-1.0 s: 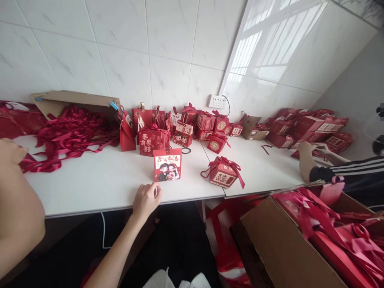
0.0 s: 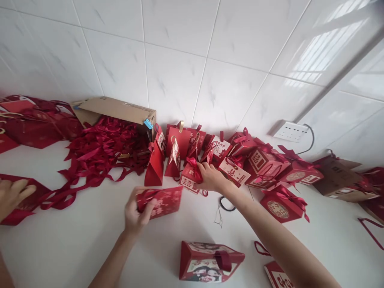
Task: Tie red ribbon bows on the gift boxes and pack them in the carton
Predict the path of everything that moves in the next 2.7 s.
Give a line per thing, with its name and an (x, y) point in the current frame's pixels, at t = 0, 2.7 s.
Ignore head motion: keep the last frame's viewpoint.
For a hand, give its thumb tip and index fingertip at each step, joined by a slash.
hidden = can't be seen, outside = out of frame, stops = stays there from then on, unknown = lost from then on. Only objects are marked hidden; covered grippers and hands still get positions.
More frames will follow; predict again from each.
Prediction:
red floral triangular box with white characters: (161, 202) (122, 194)
red hexagonal box with ribbon bow: (192, 176) (146, 224)
left hand: (154, 196)/(153, 194) (144, 271)/(134, 264)
right hand: (194, 185)/(195, 163) (241, 139)/(237, 145)

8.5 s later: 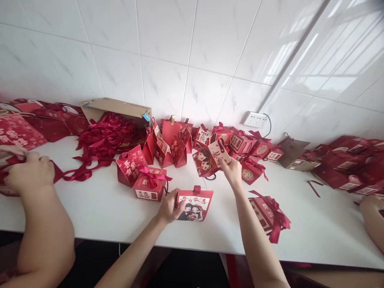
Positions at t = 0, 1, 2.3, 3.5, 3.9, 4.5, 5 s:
red gift box with large bride and groom picture: (193, 206) (204, 228) (208, 221) (206, 219) (223, 251) (220, 220) (220, 223)
red cartoon gift box with cream top: (211, 158) (201, 148) stops
black hair tie: (209, 176) (209, 176) (215, 171) stops
left hand: (184, 200)/(186, 199) (192, 221)/(195, 215) (200, 209)/(207, 211) (201, 208)/(209, 199) (218, 207)/(219, 192) (217, 204)/(226, 198) (219, 207)/(226, 206)
right hand: (219, 156)/(219, 164) (216, 217)/(212, 217) (218, 174)/(213, 174) (223, 189)/(213, 192) (229, 208)/(225, 203) (226, 205)/(225, 207) (226, 208)/(225, 207)

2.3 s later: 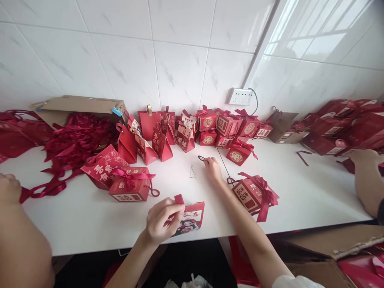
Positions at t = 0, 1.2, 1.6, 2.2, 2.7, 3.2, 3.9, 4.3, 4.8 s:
red gift box with large bride and groom picture: (188, 219) (186, 217) (204, 249) (204, 213) (203, 217) (202, 218) (203, 219) (202, 215) (204, 209)
left hand: (180, 207)/(185, 209) (181, 206)/(188, 195) (198, 202)/(200, 185) (200, 197)/(207, 190) (201, 200)/(208, 199) (201, 198)/(206, 195) (202, 199)/(207, 194) (201, 198)/(206, 196) (200, 197)/(208, 191)
right hand: (205, 162)/(201, 163) (203, 181)/(194, 185) (210, 201)/(205, 196) (209, 197)/(209, 198) (210, 199)/(209, 198) (209, 198)/(209, 198) (209, 198)/(209, 198) (211, 197)/(210, 197) (209, 197)/(210, 195)

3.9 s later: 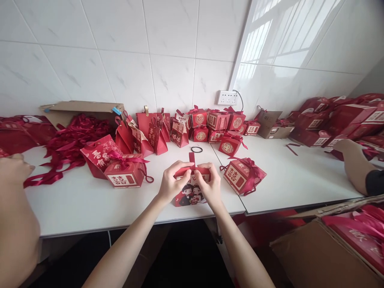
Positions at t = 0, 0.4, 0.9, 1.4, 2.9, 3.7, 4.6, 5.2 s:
red gift box with large bride and groom picture: (191, 189) (191, 184) (192, 179) (197, 203) (200, 236) (237, 194) (256, 254) (255, 256)
left hand: (190, 170)/(194, 166) (189, 169)/(194, 167) (189, 172)/(195, 162) (195, 173)/(198, 166) (197, 186)/(199, 173) (226, 218)/(214, 177) (248, 281)/(233, 224) (236, 251)/(231, 223)
right hand: (197, 170)/(197, 171) (199, 170)/(198, 170) (198, 171)/(198, 167) (204, 170)/(204, 176) (220, 194)/(217, 199) unknown

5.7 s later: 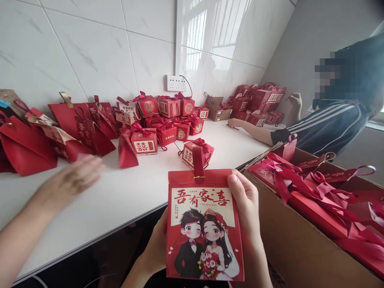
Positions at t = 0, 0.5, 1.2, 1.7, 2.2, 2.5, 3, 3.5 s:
red gift box with large bride and groom picture: (203, 226) (202, 225) (200, 232) (206, 243) (213, 227) (198, 207) (237, 274) (237, 272)
left hand: (187, 228)/(189, 203) (179, 223)/(186, 203) unknown

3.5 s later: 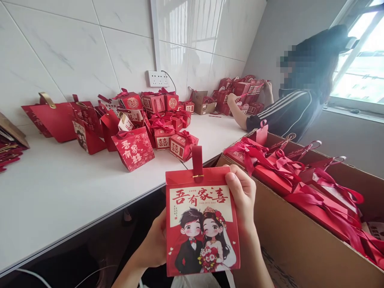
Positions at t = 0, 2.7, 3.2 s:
red gift box with large bride and groom picture: (201, 222) (210, 203) (203, 194)
right hand: (227, 171)/(227, 189) (223, 242)/(229, 185) (214, 221)/(222, 178)

